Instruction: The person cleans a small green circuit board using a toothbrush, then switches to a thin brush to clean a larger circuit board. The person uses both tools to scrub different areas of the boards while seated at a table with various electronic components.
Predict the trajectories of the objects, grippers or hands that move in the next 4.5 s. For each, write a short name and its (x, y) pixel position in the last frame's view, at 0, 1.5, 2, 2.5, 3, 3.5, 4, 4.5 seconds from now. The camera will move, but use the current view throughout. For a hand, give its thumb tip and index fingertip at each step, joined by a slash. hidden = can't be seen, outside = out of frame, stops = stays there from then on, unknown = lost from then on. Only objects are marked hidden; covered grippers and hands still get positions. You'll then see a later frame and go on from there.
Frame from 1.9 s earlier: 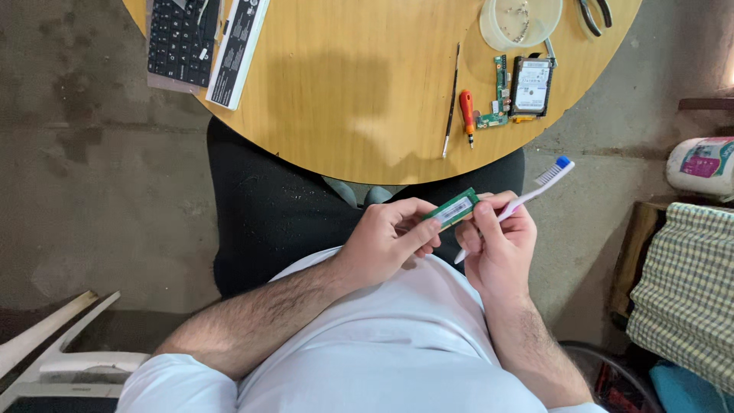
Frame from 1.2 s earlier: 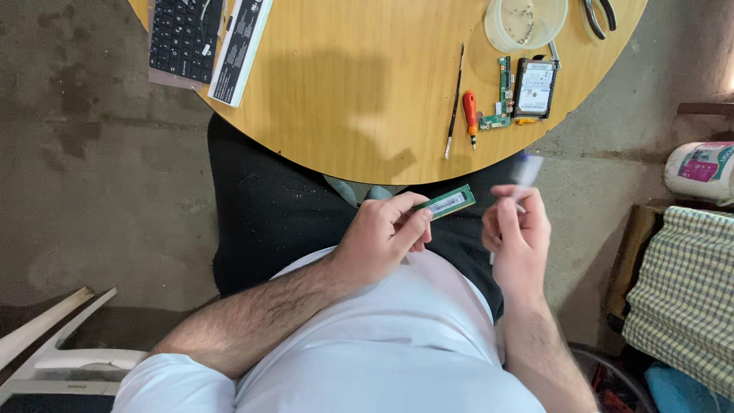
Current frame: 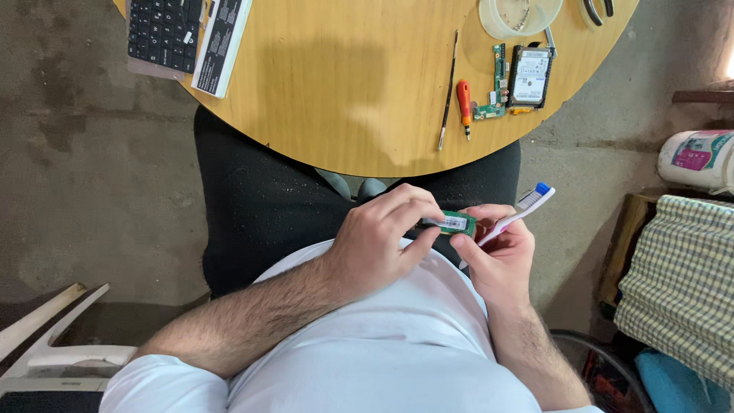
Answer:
small green RAM module: (446, 223) (443, 222) (443, 221) (439, 226) (433, 225) (432, 200) (435, 202) (421, 194)
white and pink toothbrush: (505, 223) (503, 223) (503, 222) (491, 229) (486, 229) (462, 226) (494, 202) (476, 208)
left hand: (438, 224)/(441, 218) (424, 214)/(438, 207) (415, 209)/(435, 208) (441, 225)/(440, 219) (443, 221)/(444, 211) (428, 204)/(432, 201) (429, 205)/(432, 200) (421, 193)/(420, 188)
right hand: (455, 235)/(473, 214) (454, 234)/(471, 214) (453, 234)/(469, 212) (441, 240)/(459, 216) (443, 236)/(457, 213) (460, 224)/(466, 217) (487, 203)/(495, 192) (453, 209)/(444, 201)

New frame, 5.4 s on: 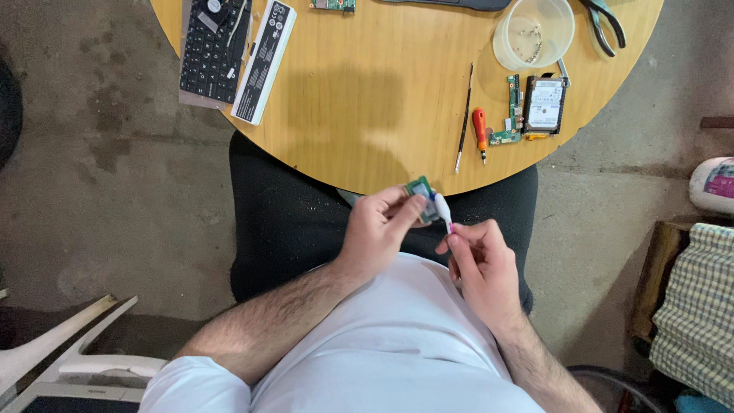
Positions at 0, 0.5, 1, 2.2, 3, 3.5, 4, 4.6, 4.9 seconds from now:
small green RAM module: (423, 200) (436, 216) (437, 220) (427, 204) (434, 215) (431, 211) (424, 206) (447, 224) (457, 204)
white and pink toothbrush: (452, 235) (455, 232) (466, 213) (463, 234) (460, 229) (466, 235) (465, 242) (468, 214) (479, 200)
left hand: (425, 197)/(430, 197) (435, 214)/(436, 219) (429, 217)/(432, 222) (429, 207)/(434, 201) (435, 213)/(439, 206) (430, 213)/(435, 207) (423, 208)/(427, 205) (441, 232)/(438, 229) (451, 220)/(446, 212)
right hand: (457, 240)/(456, 231) (459, 237)/(456, 230) (467, 210)/(467, 210) (460, 234)/(458, 234) (458, 228)/(455, 229) (461, 233)/(461, 235) (459, 237)/(460, 238) (443, 216)/(448, 210) (459, 207)/(461, 192)

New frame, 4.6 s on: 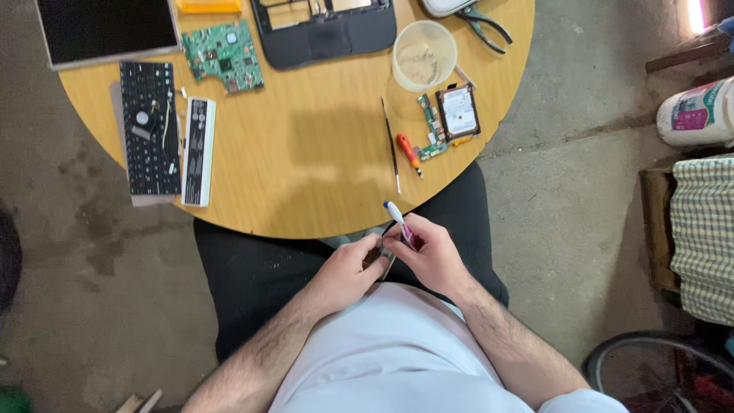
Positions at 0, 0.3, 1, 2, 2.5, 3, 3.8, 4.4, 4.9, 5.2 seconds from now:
small green RAM module: (383, 251) (389, 231) (375, 206) (201, 183) (174, 178) (154, 167) stops
white and pink toothbrush: (407, 234) (422, 213) (404, 179) (303, 165) (303, 166) (305, 168) (459, 146) (460, 143) (474, 155) (435, 218)
L-shaped green circuit board with ports: (434, 128) (434, 128) (434, 128) (434, 128) (434, 128) (434, 128) (433, 126) (433, 132) (428, 141) (374, 207)
left hand: (386, 258)/(385, 255) (396, 243)/(392, 236) (370, 208)/(371, 203) (211, 192)/(191, 181) (189, 187)/(167, 180) (167, 179)/(144, 170) (358, 211)/(342, 226) (365, 232)/(359, 225) (368, 204)/(364, 195) (370, 209)/(370, 198)
right hand: (386, 242)/(389, 236) (402, 228)/(401, 214) (388, 203)/(389, 171) (307, 168)/(310, 183) (307, 169)/(308, 186) (307, 172)/(310, 187) (436, 154)/(453, 155) (426, 159)/(456, 151) (431, 168)/(457, 164) (394, 222)/(424, 222)

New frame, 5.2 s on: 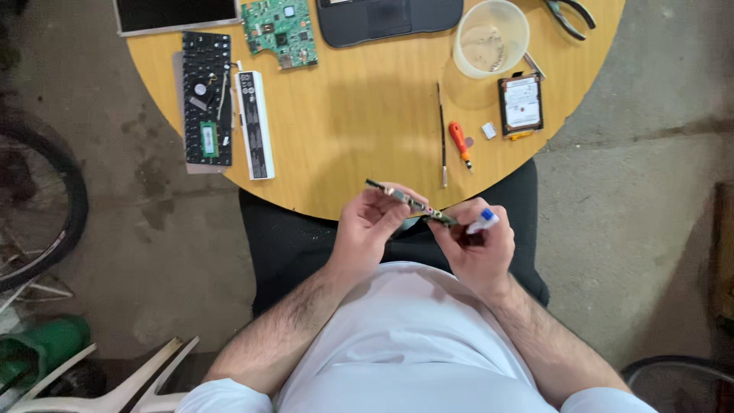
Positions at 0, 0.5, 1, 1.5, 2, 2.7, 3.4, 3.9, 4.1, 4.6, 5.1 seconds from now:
white and pink toothbrush: (477, 226) (444, 248) (430, 258) (439, 262) (429, 272) (406, 186) (397, 159) stops
L-shaped green circuit board with ports: (413, 204) (372, 228) (380, 241) (371, 247) (383, 267) (369, 235) (369, 240) (380, 251) (381, 252) (393, 249) (405, 267)
long thin paintbrush: (443, 134) (443, 134) (443, 134) (443, 134) (443, 134) (443, 134) (441, 147) (510, 244) (508, 270) (532, 309) (558, 294)
left hand: (408, 206)/(410, 195) (392, 245)/(391, 224) (394, 256)/(390, 242) (380, 256)/(380, 241) (386, 273)/(400, 264) (372, 238)/(379, 227) (376, 242)/(385, 232) (386, 258)/(399, 246) (386, 260)/(401, 248) (407, 252)/(410, 247) (412, 266)/(419, 256)
right hand: (432, 221)/(464, 225) (431, 243)/(418, 232) (426, 265)/(417, 251) (437, 268)/(424, 256) (434, 269)/(418, 268) (401, 191)/(407, 185) (442, 145)/(442, 140) (437, 245)/(485, 248) (441, 263)/(484, 264) (443, 272)/(475, 299) (473, 280)/(500, 281)

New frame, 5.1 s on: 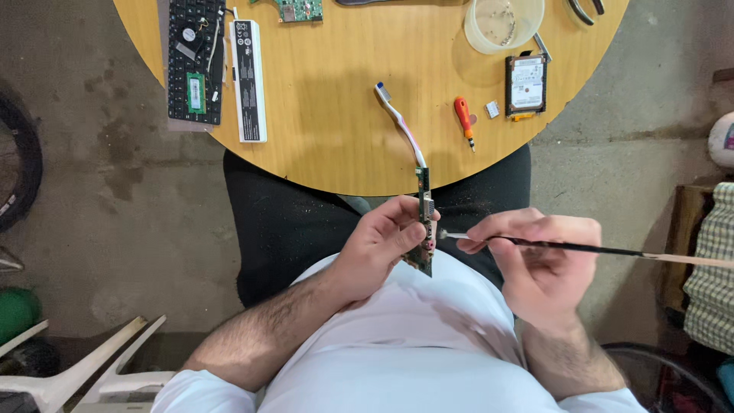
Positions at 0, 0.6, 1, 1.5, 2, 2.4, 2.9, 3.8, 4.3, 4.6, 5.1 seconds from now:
long thin paintbrush: (591, 249) (578, 272) (581, 282) (578, 280) (577, 285) (573, 281) (571, 286) (574, 229) (573, 259) (565, 261) (559, 244)
left hand: (426, 227)/(433, 218) (429, 234)/(440, 226) (434, 234)/(442, 229) (429, 231)/(438, 226) (433, 239)/(446, 230) (435, 240)/(447, 233) (431, 234)/(441, 227) (426, 230)/(433, 220) (429, 246)/(434, 221) stops
right hand: (495, 239)/(527, 238) (479, 252)/(503, 264) (474, 251)/(492, 274) (471, 248)/(489, 269) (477, 252)/(504, 275) (475, 251)/(499, 272) (483, 256)/(506, 277) (516, 232)/(544, 244) (487, 250)/(527, 255) (493, 253)/(506, 252) (481, 252)/(505, 253)

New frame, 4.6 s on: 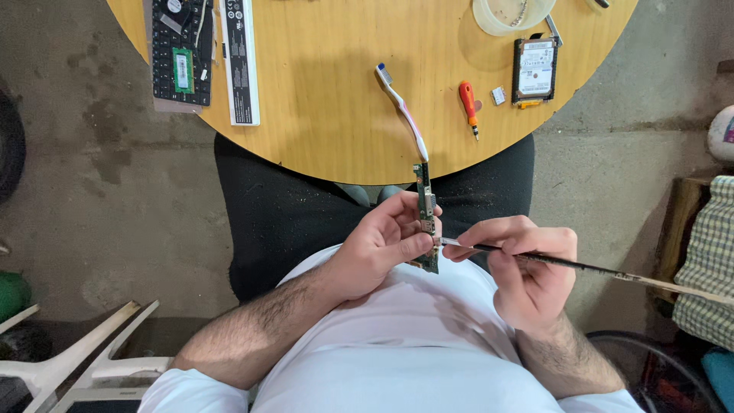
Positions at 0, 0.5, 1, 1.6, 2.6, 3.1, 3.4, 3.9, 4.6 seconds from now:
L-shaped green circuit board with ports: (427, 217) (425, 215) (428, 216) (421, 213) (421, 209) (420, 209) (417, 207) stops
long thin paintbrush: (587, 267) (584, 251) (576, 261) (590, 241) (586, 239) (582, 223) (577, 232) (582, 240) (579, 224)
left hand: (433, 241)/(436, 214) (433, 238)/(435, 212) (435, 241)/(436, 217) (427, 236)/(431, 210) (425, 232)/(428, 208) (424, 236)/(426, 208) (421, 236)/(422, 199) stops
right hand: (500, 250)/(515, 251) (487, 250)/(513, 251) (478, 251)/(503, 252) (504, 232)/(529, 240) (483, 229)/(507, 243) (467, 225)/(496, 228) (477, 229)/(514, 237) (471, 234)/(498, 246) (458, 230)/(481, 235)

